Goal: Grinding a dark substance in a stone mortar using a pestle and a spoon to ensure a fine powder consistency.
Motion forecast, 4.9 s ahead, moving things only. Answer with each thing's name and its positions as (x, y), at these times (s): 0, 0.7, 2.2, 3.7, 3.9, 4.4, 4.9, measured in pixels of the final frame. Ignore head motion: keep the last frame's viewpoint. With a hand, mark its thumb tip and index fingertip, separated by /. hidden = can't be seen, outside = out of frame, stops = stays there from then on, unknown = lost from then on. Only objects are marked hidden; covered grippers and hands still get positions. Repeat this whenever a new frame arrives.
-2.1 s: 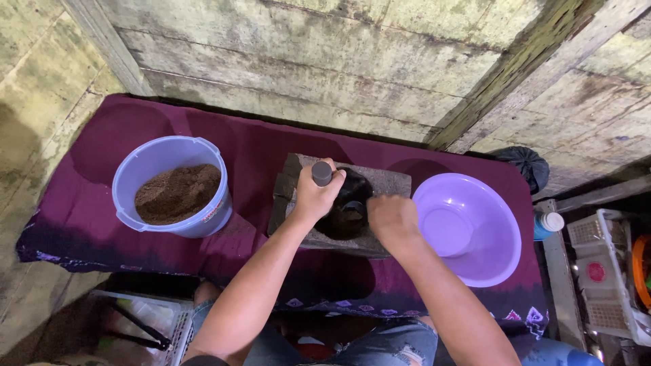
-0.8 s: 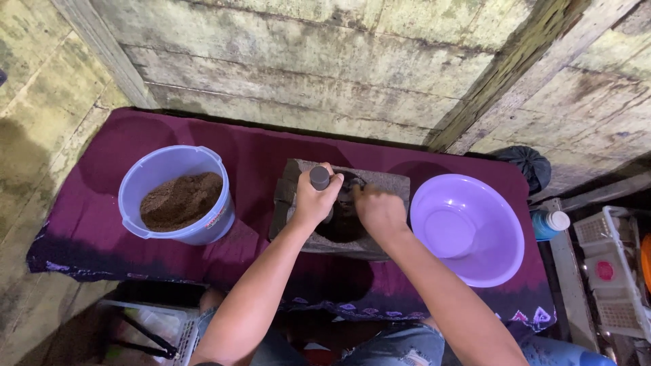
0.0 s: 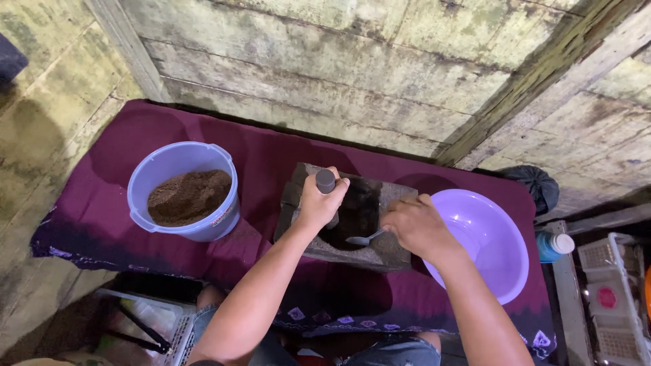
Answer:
metal spoon: (370, 237) (363, 206) (366, 195) hidden (363, 207) (359, 194) (363, 219)
right hand: (384, 226)/(387, 230) (378, 211)/(368, 205) (385, 211)/(371, 197) (393, 209)/(382, 208) (383, 217)/(379, 226) (383, 201)/(371, 197) (381, 226)/(380, 233)

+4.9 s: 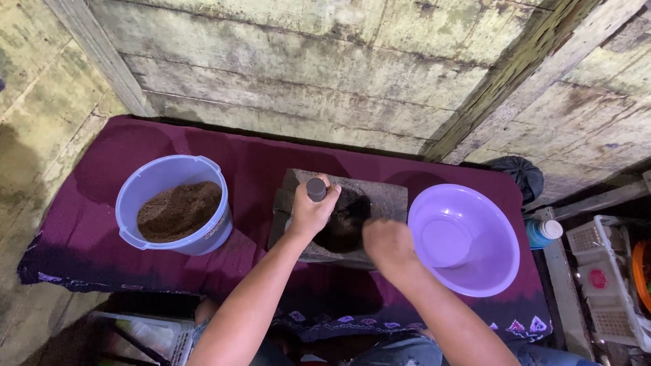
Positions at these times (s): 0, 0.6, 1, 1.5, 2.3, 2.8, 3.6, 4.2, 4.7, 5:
dark cylindrical pestle: (316, 190) (316, 192) (308, 191) (331, 198) (294, 208) (301, 209) (301, 204) (361, 196) (359, 200) (357, 210)
metal spoon: (356, 221) (357, 177) (366, 160) (367, 162) (363, 164) (347, 191) (370, 161) stops
left hand: (336, 188)/(330, 201) (334, 188)/(328, 201) (331, 187)/(322, 203) (360, 190)/(352, 205) (321, 200)/(310, 220) (326, 200)/(317, 221) (327, 196)/(318, 218) (378, 191)/(368, 205) (389, 195)/(370, 213) (379, 204)/(366, 218)
right hand: (375, 227)/(374, 233) (385, 191)/(386, 189) (387, 177)/(388, 174) (386, 176)/(387, 176) (385, 179)/(381, 174) (365, 201)/(361, 202) (389, 174)/(391, 179) stops

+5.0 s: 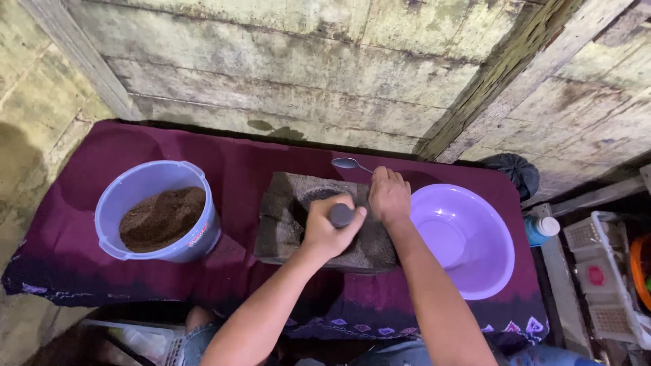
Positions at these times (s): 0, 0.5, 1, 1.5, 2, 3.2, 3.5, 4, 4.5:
dark cylindrical pestle: (340, 216) (302, 205) (303, 188) (298, 169) (324, 183) (323, 228) (291, 230) (301, 218) (283, 203)
left hand: (361, 209)/(349, 224) (323, 196)/(315, 211) (329, 178)/(318, 188) (326, 150)/(317, 177) (350, 170)/(331, 193) (350, 213)/(333, 235) (326, 211)/(306, 237) (324, 203)/(315, 224) (306, 191)/(301, 213)

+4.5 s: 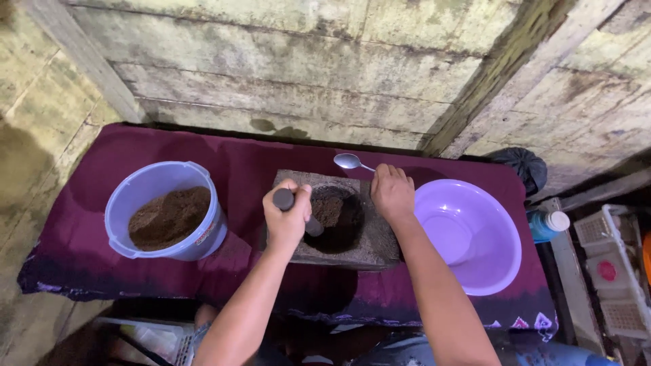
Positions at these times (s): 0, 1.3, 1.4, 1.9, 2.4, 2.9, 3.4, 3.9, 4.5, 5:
dark cylindrical pestle: (285, 200) (291, 213) (293, 214) (320, 199) (290, 231) (304, 223) (312, 193) (308, 197) (311, 197) (314, 199)
metal spoon: (358, 164) (358, 163) (358, 163) (359, 164) (358, 164) (350, 187) (348, 216) (341, 208) (354, 211) (336, 210)
left hand: (308, 187)/(303, 209) (315, 199)/(312, 225) (318, 199)/(309, 224) (341, 188)/(333, 204) (323, 214)/(306, 238) (329, 211)/(318, 229) (331, 160)/(320, 168) (322, 163)/(314, 175) (328, 166)/(322, 177) (333, 168)/(324, 179)
right hand: (377, 175)/(380, 179) (376, 175)/(380, 180) (376, 175)/(380, 179) (377, 175)/(380, 180) (376, 177)/(380, 181) (371, 202)/(370, 200) (365, 219)/(362, 219) (360, 213)/(349, 211) (381, 209)/(379, 215) (355, 204)/(355, 215)

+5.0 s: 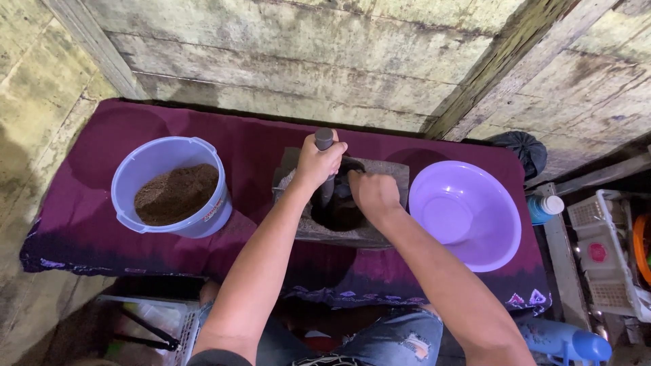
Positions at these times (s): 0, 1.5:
metal spoon: (344, 189) (359, 201)
right hand: (363, 183)/(363, 194) (387, 204)/(382, 210)

